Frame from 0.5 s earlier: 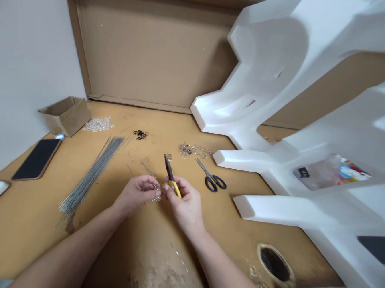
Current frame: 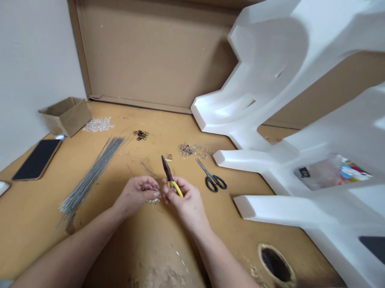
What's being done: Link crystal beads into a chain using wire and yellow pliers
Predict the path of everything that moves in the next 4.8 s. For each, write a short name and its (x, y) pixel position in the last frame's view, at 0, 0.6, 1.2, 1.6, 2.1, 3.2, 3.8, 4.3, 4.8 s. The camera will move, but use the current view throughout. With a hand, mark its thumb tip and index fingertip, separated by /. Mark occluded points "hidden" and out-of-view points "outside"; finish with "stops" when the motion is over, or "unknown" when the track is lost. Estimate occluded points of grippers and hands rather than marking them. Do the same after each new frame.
yellow-handled pliers: (170, 177) (167, 180) (172, 176) (170, 177) (175, 173) (177, 177) (167, 169) stops
left hand: (161, 193)/(158, 191) (163, 196)/(160, 193) (163, 195)/(161, 194) (164, 189)/(161, 191) (159, 184)/(155, 189) (156, 180)/(152, 185) (155, 177)/(152, 183) (155, 176)/(151, 182) (153, 176)/(149, 180)
right hand: (163, 186)/(163, 183) (160, 190)/(160, 186) (164, 187)/(164, 181) (163, 188)/(162, 181) (170, 178)/(168, 175) (180, 176)/(180, 173) (184, 153)/(182, 156) (186, 145)/(183, 146) (187, 143)/(189, 144)

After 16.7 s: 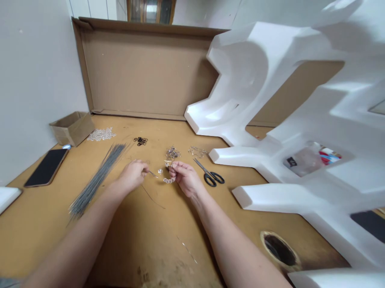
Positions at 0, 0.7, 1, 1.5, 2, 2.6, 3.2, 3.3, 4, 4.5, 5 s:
left hand: (142, 173)/(148, 175) (139, 153)/(141, 155) (137, 158)/(139, 159) (138, 160)/(140, 162) (140, 161)/(140, 162) (141, 165)/(143, 166) (141, 163)/(145, 164) (141, 164)/(146, 165) (143, 154)/(143, 154) (140, 160)/(141, 158) (139, 163)/(141, 163)

